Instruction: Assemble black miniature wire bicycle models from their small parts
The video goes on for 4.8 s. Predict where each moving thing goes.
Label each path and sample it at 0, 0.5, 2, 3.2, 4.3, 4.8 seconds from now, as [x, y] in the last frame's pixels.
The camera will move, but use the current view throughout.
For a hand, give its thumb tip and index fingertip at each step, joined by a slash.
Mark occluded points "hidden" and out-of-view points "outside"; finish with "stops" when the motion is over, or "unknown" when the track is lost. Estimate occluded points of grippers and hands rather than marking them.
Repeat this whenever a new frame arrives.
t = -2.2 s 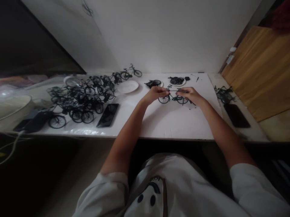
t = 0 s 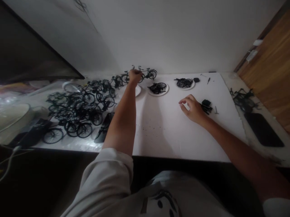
left hand: [142, 75]/[141, 73] [141, 77]/[137, 79] [117, 120]/[117, 118] [140, 116]/[140, 110] [144, 115]/[144, 110] [111, 131]/[108, 130]
right hand: [181, 105]/[179, 105] [180, 105]/[178, 105] [174, 117]/[174, 117] stops

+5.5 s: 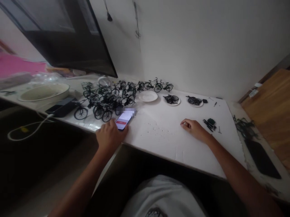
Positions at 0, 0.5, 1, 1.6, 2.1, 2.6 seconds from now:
left hand: [126, 124]/[114, 120] [130, 129]/[120, 122] [135, 127]/[126, 116] [134, 126]/[124, 115] [128, 124]/[122, 117] [130, 128]/[121, 116]

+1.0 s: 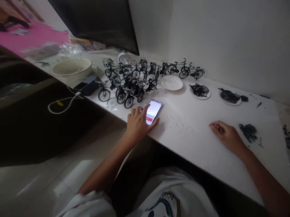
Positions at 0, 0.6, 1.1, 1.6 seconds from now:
left hand: [157, 118]/[149, 104] [157, 118]/[147, 103] [151, 113]/[144, 105] [152, 118]/[143, 104]

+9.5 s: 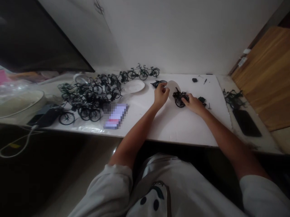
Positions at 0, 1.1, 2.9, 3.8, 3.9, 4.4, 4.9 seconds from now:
white paper plate: [174, 90] hidden hidden [137, 82] [137, 81] [140, 81] [147, 79]
white paper plate: [134, 87] [134, 87] hidden [137, 83] [137, 82] [140, 82] [147, 81]

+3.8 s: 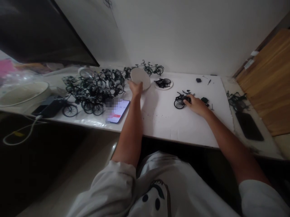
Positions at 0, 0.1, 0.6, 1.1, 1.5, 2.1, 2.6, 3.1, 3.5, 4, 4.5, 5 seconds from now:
white paper plate: [140, 79] [141, 78] [144, 78] [151, 77] [177, 89] [164, 95] [165, 95] [166, 96] [166, 97] [166, 97] [167, 97] [174, 92]
white paper plate: [140, 80] [141, 79] [144, 79] [152, 78] [178, 90] [165, 96] [166, 96] [167, 97] [166, 97] [167, 98] [168, 98] [175, 92]
left hand: [140, 84]/[135, 80] [138, 83]/[132, 77] [138, 80]/[135, 76] [144, 79]/[143, 74] [167, 88]/[169, 82] [156, 93]/[158, 89] [157, 94]/[160, 88] [158, 94]/[160, 90] [159, 95]/[160, 91] [160, 94]/[161, 90] [160, 95]/[161, 91] [167, 89]/[164, 90]
right hand: [184, 100]/[187, 96] [184, 100]/[187, 96] [184, 101]/[187, 97] [185, 97]/[188, 93] [184, 96]/[183, 91] [174, 103]/[172, 105] [175, 102]/[175, 104] [176, 101]/[174, 94] [177, 101]/[172, 94] [175, 101]/[172, 95] [174, 102]/[178, 106] [181, 96]/[185, 100]

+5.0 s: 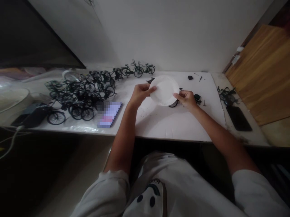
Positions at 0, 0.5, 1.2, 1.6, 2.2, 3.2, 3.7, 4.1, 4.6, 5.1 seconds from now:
white paper plate: [164, 90] [165, 94] [137, 81] [132, 82] stops
white paper plate: [164, 91] [165, 94] [137, 81] [132, 83] stops
bunch of black bicycle wheels and parts: [175, 102] [175, 102] [175, 102] [175, 102] [175, 102] [180, 101] [174, 104] [175, 103] [168, 105] [168, 106]
left hand: [158, 88]/[156, 89] [157, 94]/[153, 95] [131, 84]/[128, 85] [129, 85]/[126, 84] [128, 85]/[122, 87] [181, 108]/[180, 98] [177, 101]/[176, 99] [180, 111]/[178, 96] [173, 105]/[175, 94] [170, 97]/[174, 96]
right hand: [172, 94]/[177, 98] [172, 96]/[175, 98] [176, 89]/[171, 98] [170, 95]/[170, 104] [167, 101]/[170, 110] [181, 98]/[178, 95] [181, 101]/[179, 96] [182, 98]/[178, 95] [180, 102]/[177, 99] [182, 99]/[178, 97]

